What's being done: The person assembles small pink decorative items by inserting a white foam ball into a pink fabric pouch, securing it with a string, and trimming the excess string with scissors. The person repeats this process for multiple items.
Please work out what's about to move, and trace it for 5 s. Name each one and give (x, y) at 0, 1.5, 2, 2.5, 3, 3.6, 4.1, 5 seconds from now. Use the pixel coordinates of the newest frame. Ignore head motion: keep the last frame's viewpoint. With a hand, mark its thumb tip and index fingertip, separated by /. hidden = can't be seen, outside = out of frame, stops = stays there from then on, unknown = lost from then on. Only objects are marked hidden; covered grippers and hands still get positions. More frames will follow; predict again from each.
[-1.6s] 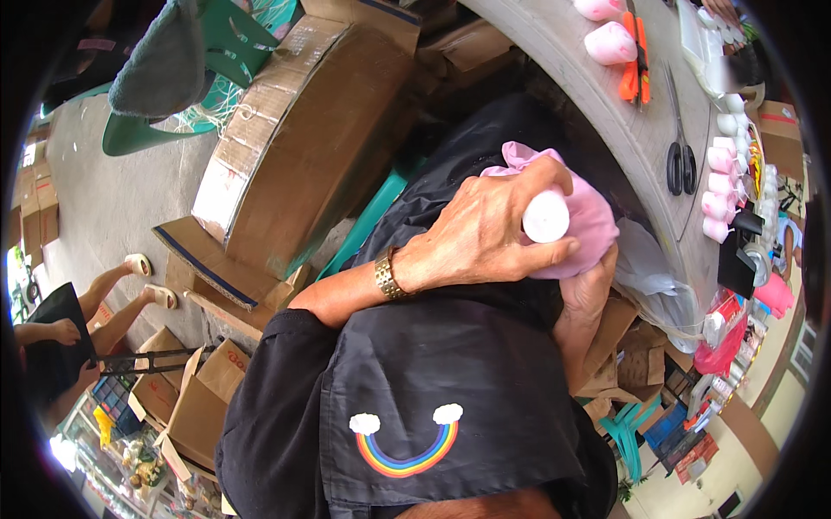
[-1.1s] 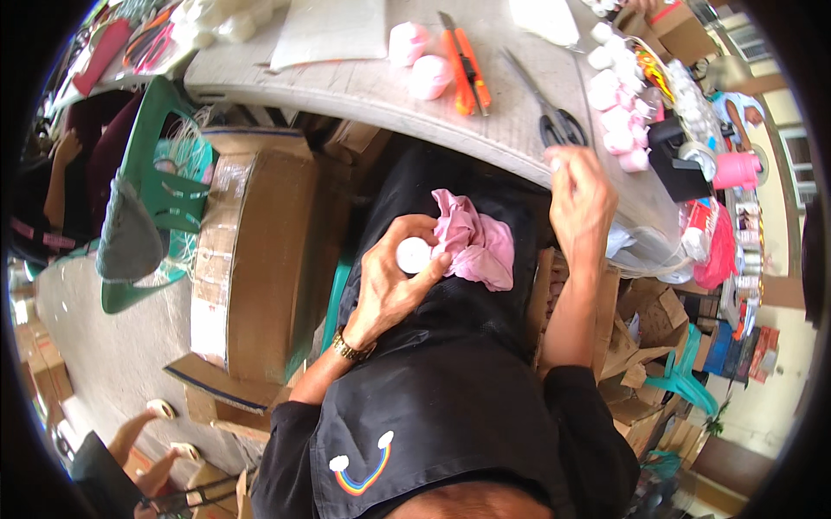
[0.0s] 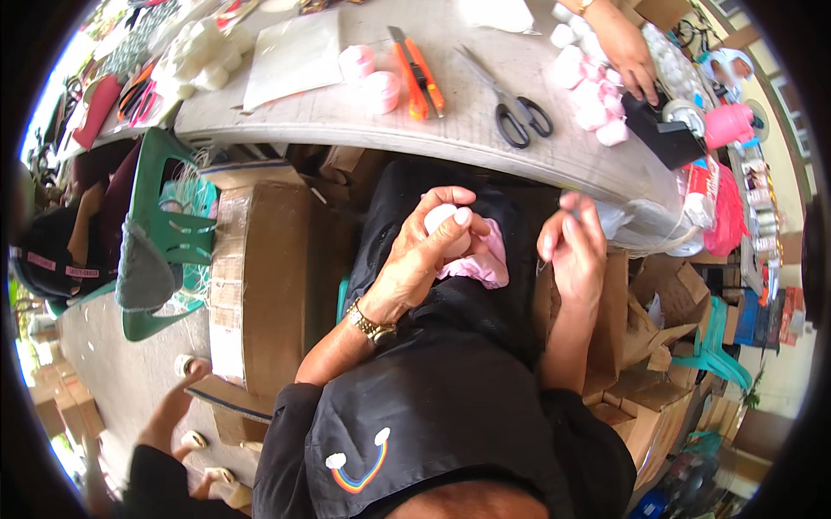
small pink candle: (445, 228) (364, 190) (374, 208) (406, 216) (346, 193) (428, 223) (412, 231) (413, 233)
thin metal rod: hidden (420, 238) (430, 252) (453, 271) (487, 154) (510, 60) (542, 105) (542, 105)
black tape dispenser: (663, 130) (663, 130) (663, 130) (663, 130) (663, 130) (663, 130) (661, 119) (658, 113)
left hand: (464, 209)/(474, 199) (328, 166)/(364, 172) (362, 201)/(367, 174) (415, 215)/(401, 181) (348, 190)/(341, 171) (434, 218)/(425, 210) (418, 224)/(420, 220) (417, 224)/(418, 223)
right hand: (572, 210)/(562, 189) (492, 297)/(466, 264) (471, 299)/(455, 268) (471, 299)/(456, 265) (458, 299)/(440, 272) (559, 90)/(548, 69) (629, 128)/(667, 146) (653, 125)/(683, 150)

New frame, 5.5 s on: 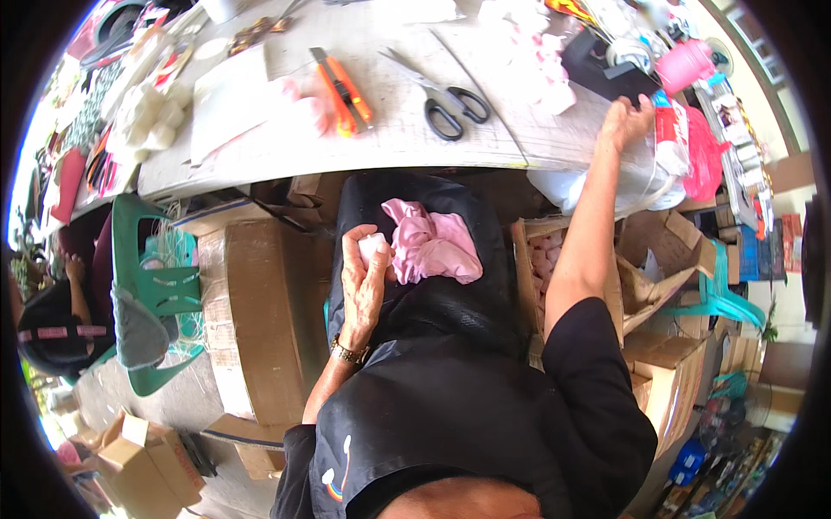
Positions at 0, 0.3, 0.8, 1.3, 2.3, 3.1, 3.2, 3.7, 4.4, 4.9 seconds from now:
small pink candle: (374, 249) (357, 259) (363, 258) (359, 262) (365, 263) (365, 251) (362, 249) (384, 260) (401, 254) (399, 259)
thin metal rod: (480, 95) (480, 95) (480, 95) (480, 95) (488, 98) (458, 62) stops
black-handled scissors: (438, 93) (438, 93) (438, 93) (438, 93) (438, 93) (431, 115) (435, 117) (469, 151) (409, 215) (400, 209)
blue packet: (660, 99) (658, 100) (659, 75) (671, 87) stops
left hand: (379, 248)/(375, 232) (363, 252)/(360, 240) (371, 251)/(368, 242) (364, 253)/(363, 245) (370, 255)/(369, 229) (392, 266)/(367, 223) (392, 258)/(371, 229) (411, 257)/(390, 247) (419, 248)/(403, 245) (416, 244)/(401, 242)
right hand: (623, 97)/(638, 97) (649, 115)/(654, 102) (650, 104)/(658, 101) (645, 104)/(654, 105) (528, 149)/(527, 140) (470, 143)/(453, 108) (469, 144)/(458, 111) (442, 181)/(438, 172) (382, 226)/(393, 224) (395, 225)/(407, 219)

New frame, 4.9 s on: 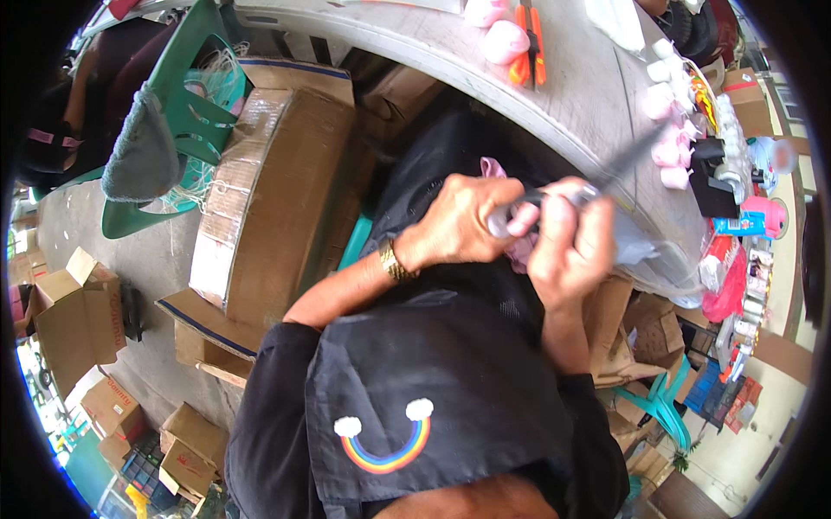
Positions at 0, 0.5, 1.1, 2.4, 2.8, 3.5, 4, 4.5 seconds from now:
pink cloth: (518, 249) (518, 249) (518, 249) (518, 249) (518, 249) (518, 249) (518, 249) (508, 225)
small pink candle: (500, 222) (489, 193) hidden (435, 208) (432, 215) (661, 119) hidden hidden
black-handled scissors: (587, 191) (621, 178) (521, 229) (497, 239) (619, 123) (603, 82) stops
left hand: (525, 218)/(512, 208) (498, 210)/(496, 185) (426, 191)/(430, 180) (433, 176)/(480, 167) (448, 197)/(449, 193) (643, 125)/(667, 123) (546, 177)/(575, 173) (480, 216)/(477, 200)
right hand: (564, 198)/(571, 199) (598, 190)/(590, 162) (510, 276)/(495, 219) (487, 278)/(495, 226) (606, 150)/(621, 141) (656, 238)/(662, 233) (552, 298)/(555, 294) (527, 291)/(531, 289)

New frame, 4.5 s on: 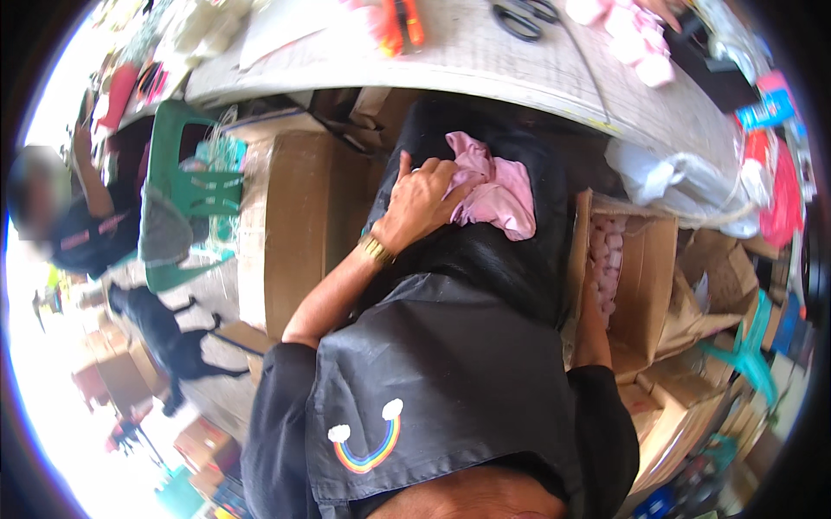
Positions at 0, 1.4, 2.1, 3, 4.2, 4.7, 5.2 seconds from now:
pink cloth: (493, 192) (434, 158) (387, 172) (416, 90) (320, 123) (335, 142) (432, 213)
small pink candle: hidden hidden (513, 196) (594, 132) (485, 67) (592, 106) (530, 142)
left hand: (465, 192)/(459, 177) (356, 118)/(425, 118) (361, 230)/(371, 143) (299, 160)/(314, 113) (199, 129)/(217, 107) (182, 174)/(180, 164) (427, 205)/(431, 190)
right hand: (576, 257)/(581, 254) (595, 258)/(600, 256) (504, 203)/(481, 168) (592, 88)/(546, 28) (452, 14)/(441, 25) (587, 47)/(565, 35) (560, 104)/(565, 106)

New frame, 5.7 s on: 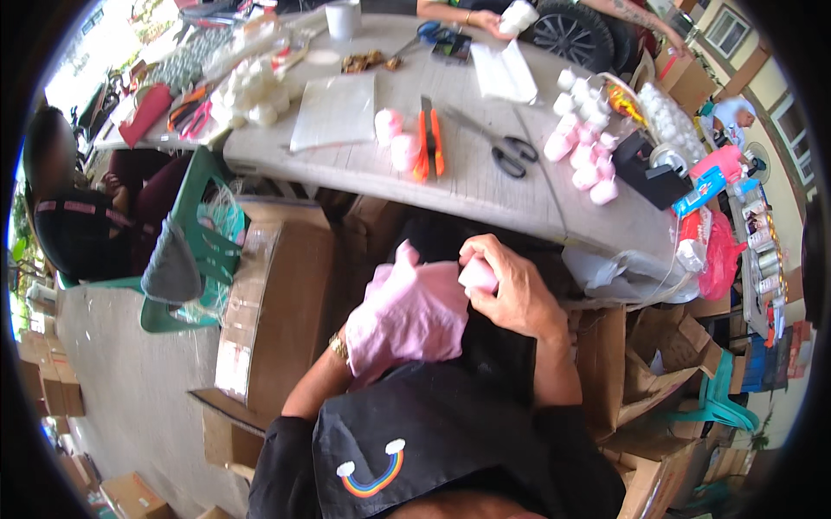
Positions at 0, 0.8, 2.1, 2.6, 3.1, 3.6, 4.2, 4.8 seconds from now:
pink cloth: (409, 311) (377, 283) (414, 275) (435, 282) (420, 276) (389, 295) (426, 295) (426, 296)
small pink candle: (478, 275) (402, 243) hidden hidden hidden (410, 271) (482, 270) (415, 290)
left hand: (438, 298)/(435, 283) (404, 257)/(410, 246) (432, 260)/(442, 230) (469, 309)/(458, 245) (437, 244)/(451, 246) (425, 264)/(425, 270) (429, 300)/(428, 275) (432, 303)/(430, 271)
right hand: (474, 288)/(471, 256) (468, 333)/(459, 281) (421, 294)/(426, 253) (466, 252)/(464, 241) (430, 297)/(419, 273) (453, 294)/(456, 264) (471, 280)/(486, 250) (543, 278)/(550, 260)

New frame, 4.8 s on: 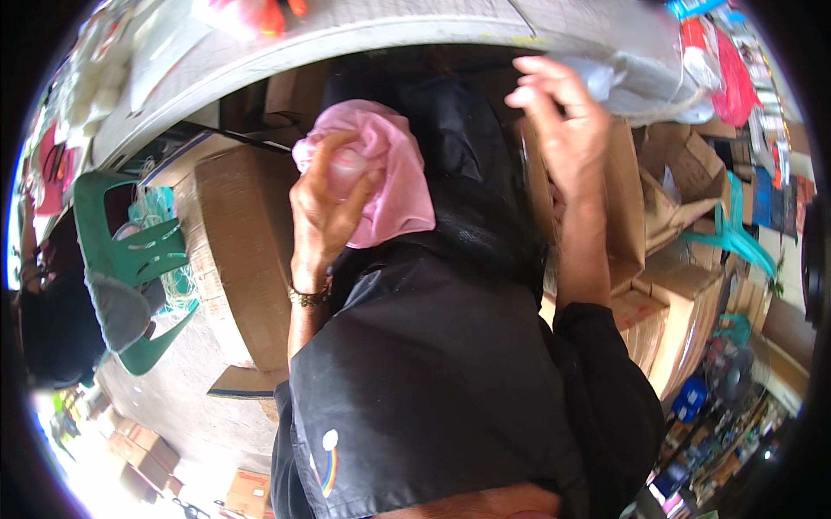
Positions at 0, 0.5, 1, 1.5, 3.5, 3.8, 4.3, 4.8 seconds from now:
small pink candle: (347, 170) (284, 179) (324, 172) (324, 181) hidden hidden hidden hidden
long white wick string: hidden (588, 147) (593, 141) (598, 134) (538, 145) (493, 191) (485, 183) (474, 181)
left hand: (376, 175)/(356, 137) (312, 176)/(294, 154) (337, 162)/(332, 155) (336, 168)/(336, 160) (396, 161)/(391, 155) (359, 192)/(352, 192) (391, 217)/(383, 219) (391, 223)/(386, 217)
right hand: (517, 98)/(519, 72) (586, 164)/(590, 157) (576, 129)/(575, 125) (621, 123)/(621, 120) unknown

